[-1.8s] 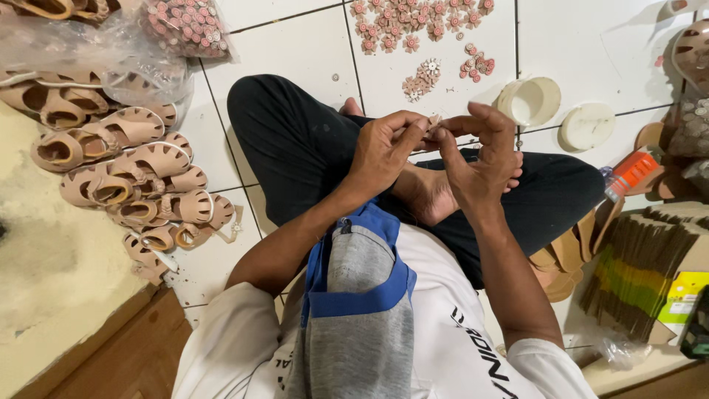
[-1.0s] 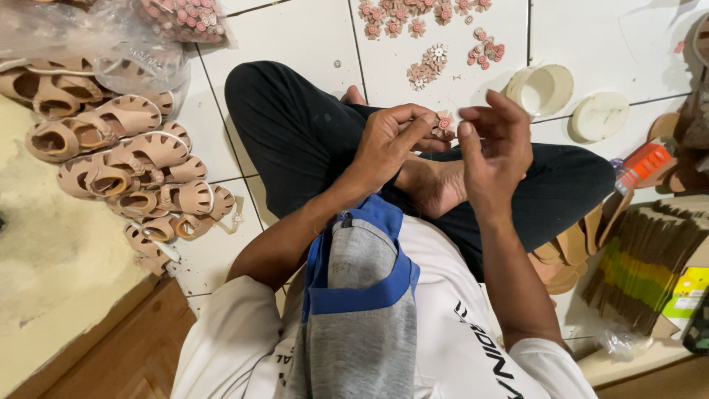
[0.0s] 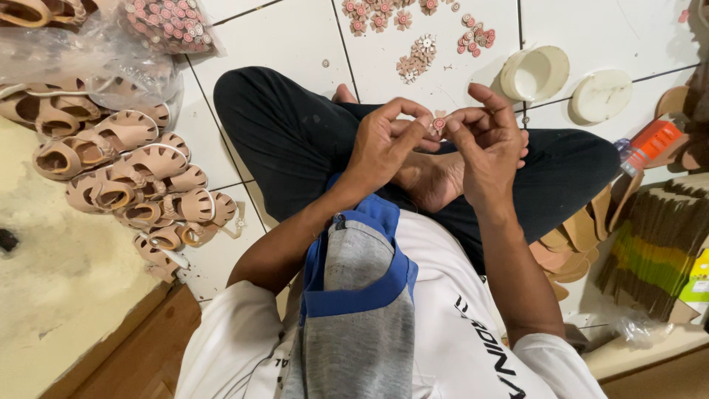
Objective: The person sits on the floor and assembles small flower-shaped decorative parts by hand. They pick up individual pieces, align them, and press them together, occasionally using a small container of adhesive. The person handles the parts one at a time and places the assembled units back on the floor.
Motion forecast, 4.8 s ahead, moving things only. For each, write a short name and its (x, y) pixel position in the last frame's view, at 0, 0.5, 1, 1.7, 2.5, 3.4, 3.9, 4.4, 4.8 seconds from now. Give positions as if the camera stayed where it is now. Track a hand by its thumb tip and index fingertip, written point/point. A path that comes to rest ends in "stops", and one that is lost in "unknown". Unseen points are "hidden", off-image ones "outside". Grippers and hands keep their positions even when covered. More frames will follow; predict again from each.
beige flower ornament with pink center: (439, 124) (441, 126) (435, 128) (435, 126) (433, 128) (434, 125) (414, 80) hidden hidden
left hand: (427, 122)/(429, 122) (430, 126)/(430, 125) (425, 124)/(427, 125) (429, 130)/(428, 133) (431, 127)/(428, 128) (421, 122)/(424, 126) (416, 71)/(420, 75) (403, 13)/(405, 20) (390, 14)/(388, 19)
right hand: (452, 124)/(472, 90) (442, 130)/(464, 98) (450, 125)/(463, 94) (440, 131)/(458, 98) (441, 127)/(466, 91) (443, 128)/(459, 97) (455, 129)/(464, 110) (453, 114)/(459, 100) (451, 112)/(456, 99)

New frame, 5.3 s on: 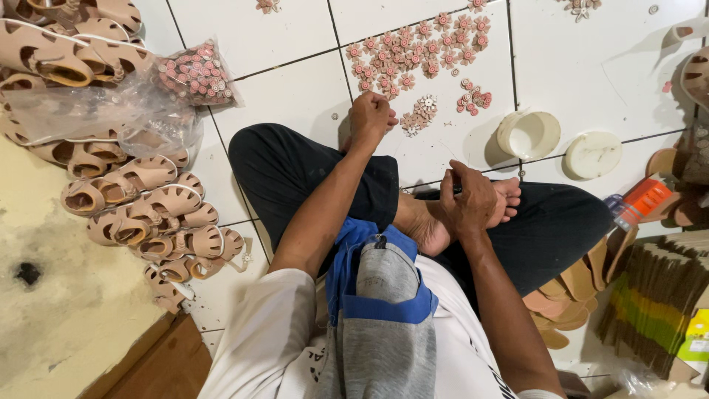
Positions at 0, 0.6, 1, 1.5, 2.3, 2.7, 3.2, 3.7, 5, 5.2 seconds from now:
beige flower-shaped petal piece: hidden hidden hidden (406, 145) (387, 175) (396, 172) (399, 173) (434, 187) (437, 194) (436, 192)
left hand: (393, 87)/(393, 92) (408, 119)/(405, 112) (416, 126)/(411, 118) (419, 137)/(412, 132) (377, 171)/(382, 170) (390, 170)/(395, 166) (393, 170)/(396, 165) (426, 187)/(429, 181) (425, 193)/(437, 195) (426, 195)/(437, 196)
right hand: (449, 173)/(453, 162) (450, 174)/(457, 162) (451, 175)/(457, 163) (448, 183)/(456, 169) (498, 155)/(516, 135) (509, 148)/(526, 134) (520, 147)/(531, 147) (453, 191)/(468, 166) (436, 205)/(437, 197) (436, 204)/(436, 195)

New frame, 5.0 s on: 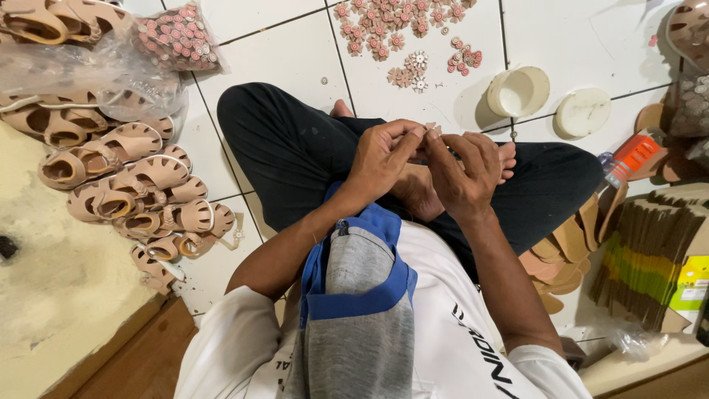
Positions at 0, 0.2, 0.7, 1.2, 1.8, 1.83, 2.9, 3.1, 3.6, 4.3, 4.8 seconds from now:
beige flower-shaped petal piece: (432, 131) (431, 129) (423, 134) (404, 131) (380, 119) (381, 118) (401, 118) (410, 116) (415, 130) (417, 131) (422, 136)
small pink flower center: hidden hidden hidden hidden hidden hidden (449, 78) (426, 116) (416, 134) (417, 133) (423, 138)
left hand: (420, 131)/(432, 135) (420, 131)/(432, 136) (412, 128)/(421, 138) (392, 125)/(404, 135) (370, 116)/(381, 126) (371, 115)/(381, 126) (391, 113)/(401, 124) (397, 113)/(409, 119) (406, 130)/(417, 133) (407, 130)/(419, 137) (412, 133)/(424, 139)
right hand: (431, 145)/(432, 132) (431, 144)/(431, 130) (434, 153)/(444, 148) (456, 104)/(476, 79) (453, 41)/(469, 11) (453, 41)/(468, 10) (456, 77)/(474, 63) (436, 118)/(459, 101) (422, 138)/(446, 114) (419, 142)/(442, 115) (435, 134)/(453, 105)

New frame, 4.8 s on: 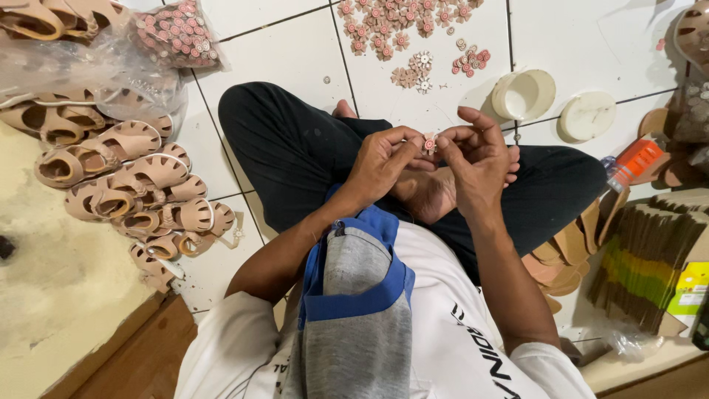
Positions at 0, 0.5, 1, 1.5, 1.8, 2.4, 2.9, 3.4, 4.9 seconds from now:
beige flower-shaped petal piece: (429, 143) (431, 143) (430, 146) (429, 147) (429, 148) (428, 149) (427, 153) (428, 151) (339, 16)
left hand: (418, 140)/(430, 146) (428, 149)/(434, 147) (422, 145)/(423, 145) (419, 142)/(422, 144) (431, 154)/(428, 151) (426, 151)/(427, 152) (429, 152)/(427, 153) (429, 150)/(426, 152) (354, 4)/(354, 10)
right hand: (441, 141)/(461, 111) (442, 144)/(458, 115) (439, 145)/(456, 116) (444, 143)/(457, 117) (442, 148)/(457, 120) (444, 147)/(457, 122) (446, 146)/(457, 123) (438, 151)/(454, 121) (441, 136)/(445, 123)

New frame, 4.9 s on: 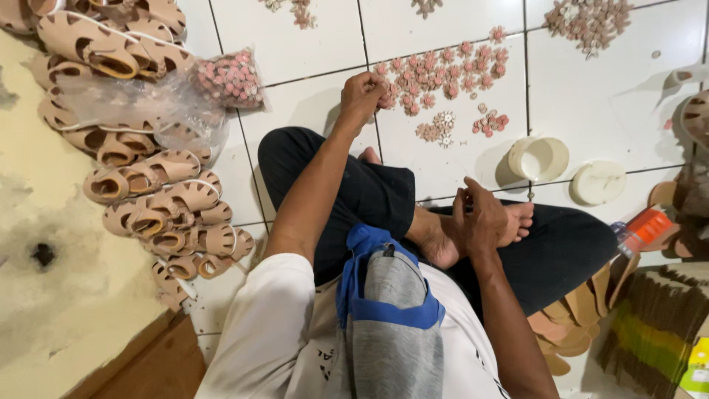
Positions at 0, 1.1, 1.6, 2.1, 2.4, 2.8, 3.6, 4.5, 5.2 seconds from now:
beige flower-shaped petal piece: hidden hidden hidden hidden hidden (449, 138) (458, 192) (435, 170) (469, 183)
left hand: (394, 75)/(393, 80) (386, 61)/(383, 67) (376, 58)/(373, 65) (432, 123)/(434, 108) (428, 127)/(436, 112) (450, 129)/(444, 130) (456, 186)/(453, 183) (429, 166)/(432, 165) (462, 184)/(467, 187)
right hand: (461, 192)/(466, 181) (459, 184)/(464, 173) (460, 182)/(466, 169) (465, 188)/(471, 174) (467, 193)/(473, 179) (467, 190)/(478, 174) (465, 196)/(485, 172) (521, 174)/(535, 163) (628, 186)/(577, 184)

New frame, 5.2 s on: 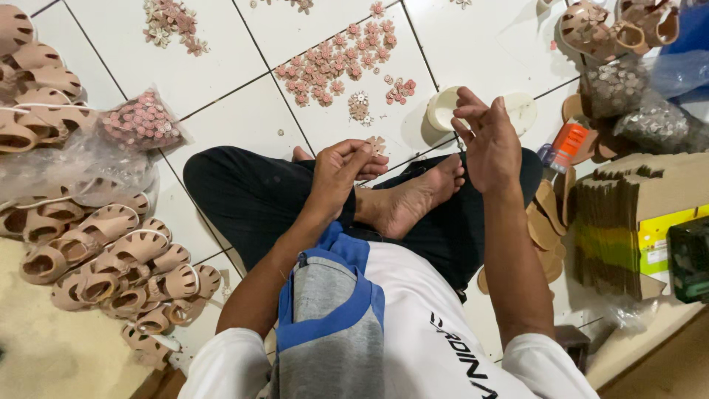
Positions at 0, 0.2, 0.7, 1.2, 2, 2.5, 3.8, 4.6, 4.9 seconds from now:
beige flower-shaped petal piece: (374, 145) (378, 149) (377, 153) (378, 153) (374, 157) (354, 155) (332, 154) (363, 155) (363, 158)
small pink flower center: hidden hidden hidden hidden hidden hidden (392, 90) (384, 153) (369, 160)
left hand: (366, 147)/(376, 150) (368, 150)/(377, 152) (365, 154)/(379, 157) (368, 155)/(380, 158) (363, 156)/(375, 161) (342, 153)/(356, 160) (322, 153)/(334, 159) (353, 156)/(365, 160) (354, 160)/(365, 162)
right hand: (504, 101)/(465, 114) (457, 126)/(445, 119) (391, 157)/(394, 138) (387, 167)/(379, 158) (381, 175)/(389, 168) (395, 154)/(408, 132) (394, 90)/(399, 73) (390, 150)/(398, 129) (376, 161)/(392, 129)

